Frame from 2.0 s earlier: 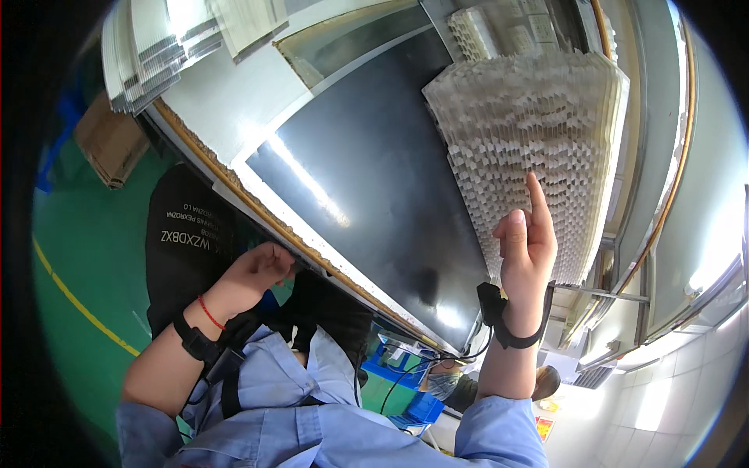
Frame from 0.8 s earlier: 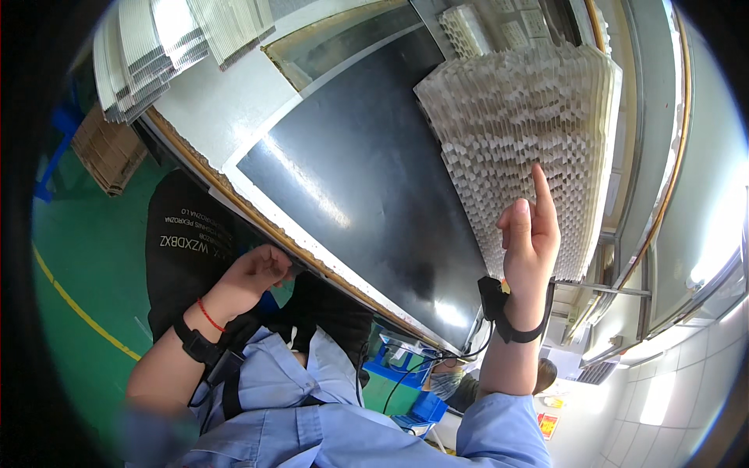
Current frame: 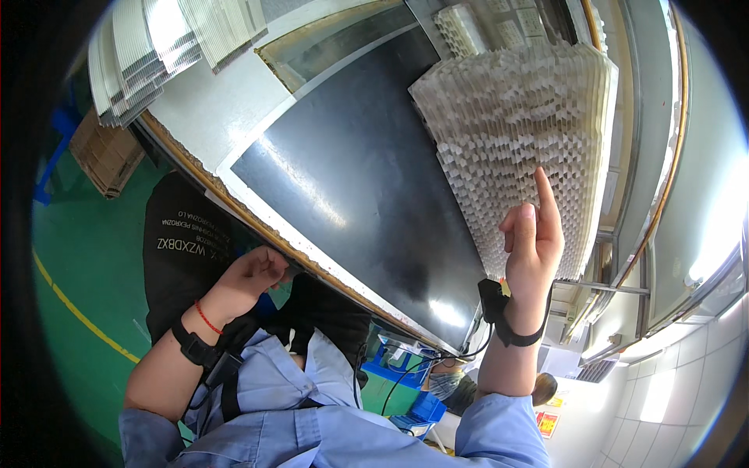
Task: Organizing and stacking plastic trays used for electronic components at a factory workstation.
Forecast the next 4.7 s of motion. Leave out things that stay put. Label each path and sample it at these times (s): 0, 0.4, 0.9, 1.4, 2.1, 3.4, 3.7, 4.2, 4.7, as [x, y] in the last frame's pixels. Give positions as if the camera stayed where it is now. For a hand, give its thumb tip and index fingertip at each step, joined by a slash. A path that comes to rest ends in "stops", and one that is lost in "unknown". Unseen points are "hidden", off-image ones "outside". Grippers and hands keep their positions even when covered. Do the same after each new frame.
right hand: [519, 206]/[539, 173] [525, 205]/[546, 172] [527, 205]/[549, 172] [532, 200]/[551, 168] [543, 201]/[561, 170] [555, 199]/[571, 171] [561, 197]/[576, 170] [566, 198]/[581, 169] [571, 201]/[588, 172]

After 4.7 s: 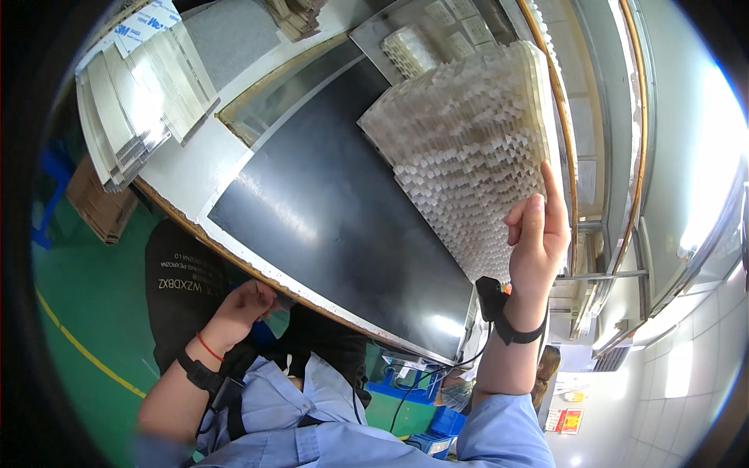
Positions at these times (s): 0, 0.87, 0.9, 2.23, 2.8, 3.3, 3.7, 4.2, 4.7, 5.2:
left hand: [270, 297]/[271, 301] [265, 297]/[266, 300] [265, 297]/[266, 300] [262, 295]/[266, 298] [267, 297]/[271, 306] [264, 282]/[269, 290] [277, 294]/[279, 296] [284, 293]/[285, 298] [286, 294]/[286, 294] [292, 300]/[293, 302]
right hand: [529, 199]/[545, 167] [530, 198]/[546, 166] [531, 198]/[547, 167] [550, 231]/[565, 196] [471, 325]/[467, 293] [409, 331]/[425, 305] [385, 351]/[407, 320] [386, 341]/[397, 327] [386, 339]/[399, 320] [384, 342]/[397, 316]

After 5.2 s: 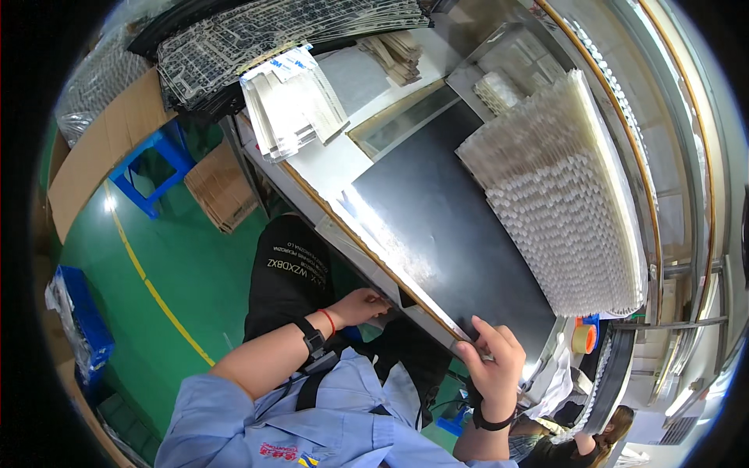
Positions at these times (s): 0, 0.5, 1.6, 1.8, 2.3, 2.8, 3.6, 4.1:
left hand: [387, 306]/[388, 310] [387, 309]/[387, 313] [388, 310]/[393, 307] [387, 310]/[392, 306] [387, 310]/[393, 307] [386, 307]/[390, 313] [384, 307]/[384, 314] [371, 320]/[371, 320]
right hand: [457, 346]/[474, 323] [455, 326]/[461, 314] [450, 327]/[456, 316] [450, 327]/[456, 316] [450, 326]/[457, 317] [452, 325]/[457, 317] [453, 327]/[457, 320] [470, 378]/[474, 373]

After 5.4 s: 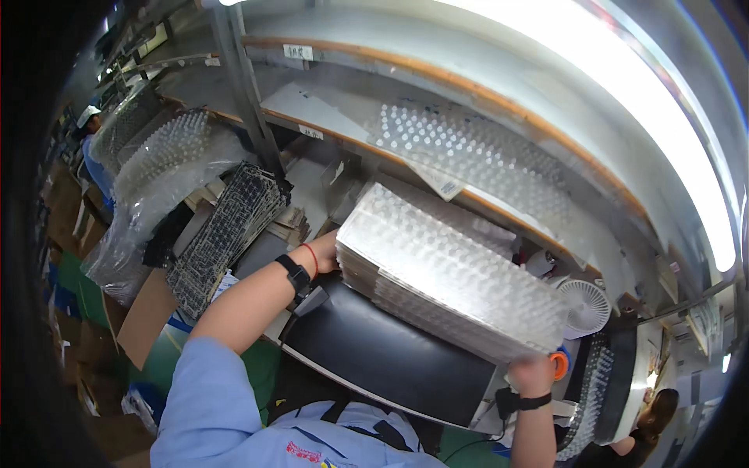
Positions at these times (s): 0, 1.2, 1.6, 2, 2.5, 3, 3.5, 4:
tall stack of translucent plastic trays: [442, 275] [413, 335] [417, 342] [405, 345] stops
left hand: [363, 229]/[375, 240] [321, 290]/[329, 301] [352, 209]/[349, 210] [374, 199]/[368, 186] [357, 208]/[352, 195] [353, 210]/[351, 199] [347, 214]/[348, 204] [317, 228]/[328, 214]
right hand: [541, 330]/[523, 320] [503, 368]/[488, 361] [547, 334]/[525, 335] [550, 297]/[534, 297] [538, 297]/[523, 299] [537, 289]/[523, 290] [535, 280]/[522, 281] [552, 274]/[542, 273]

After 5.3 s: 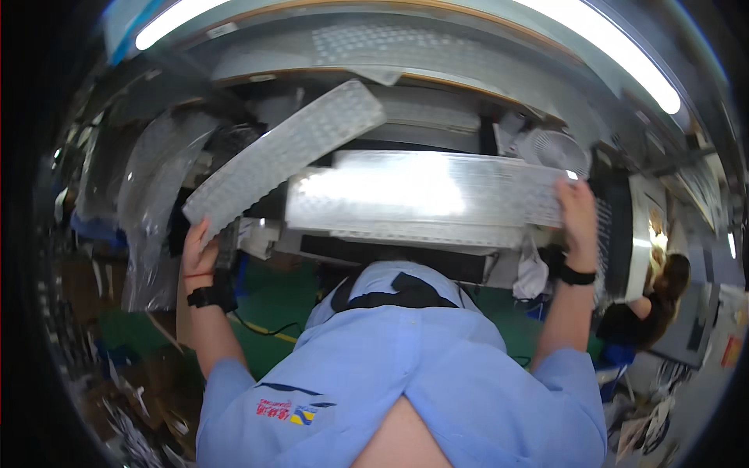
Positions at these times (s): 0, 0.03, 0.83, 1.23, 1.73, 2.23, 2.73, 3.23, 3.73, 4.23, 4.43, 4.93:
tall stack of translucent plastic trays: [404, 225] [404, 225] [404, 225] [404, 225] [404, 225] [404, 225] [404, 225] [404, 225] [404, 225] [408, 204] [410, 207] [416, 208]
bundle of translucent dimpled trays: [287, 152] [287, 151] [260, 164] [236, 188] [276, 157] [368, 193] [329, 171] [297, 170] hidden hidden hidden hidden
thin clear plastic tray sheet: [456, 187] [464, 185] [431, 190] hidden hidden hidden hidden hidden hidden hidden hidden hidden
left hand: [205, 216]/[210, 205] [203, 216]/[208, 204] [207, 259]/[200, 244] [205, 301]/[193, 291] [199, 257]/[203, 240] [271, 281]/[274, 251] [275, 209]/[299, 127] [224, 162]/[231, 141] [294, 201]/[275, 175] [295, 205]/[294, 166] [283, 200]/[291, 165] [272, 166]/[290, 148]
right hand: [558, 183]/[556, 182] [568, 184]/[565, 182] [423, 129]/[404, 132] [324, 192]/[291, 160] [408, 235]/[386, 157] [433, 162]/[418, 145] [343, 223]/[339, 175] [443, 252]/[442, 213] [536, 199]/[548, 171] [531, 204]/[534, 185] [538, 200]/[537, 181] [551, 193]/[540, 173]

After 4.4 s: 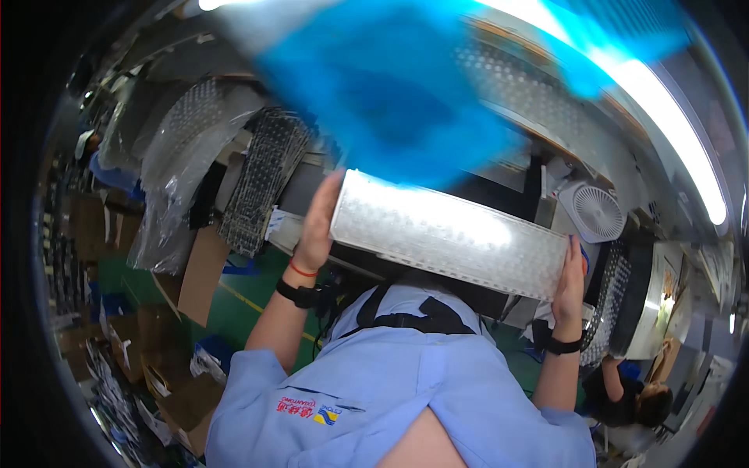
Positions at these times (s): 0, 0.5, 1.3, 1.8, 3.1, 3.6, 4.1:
left hand: [328, 214]/[339, 174] [319, 172]/[339, 153] [402, 112]/[398, 112] [393, 134]/[394, 134] [393, 105]/[395, 106] [388, 100]/[391, 102] [402, 120]/[403, 119]
right hand: [571, 256]/[572, 235] [584, 253]/[578, 229] [604, 300]/[600, 281] [599, 291]/[593, 272] [588, 298]/[586, 284] [584, 295]/[580, 281] [583, 290]/[580, 277]

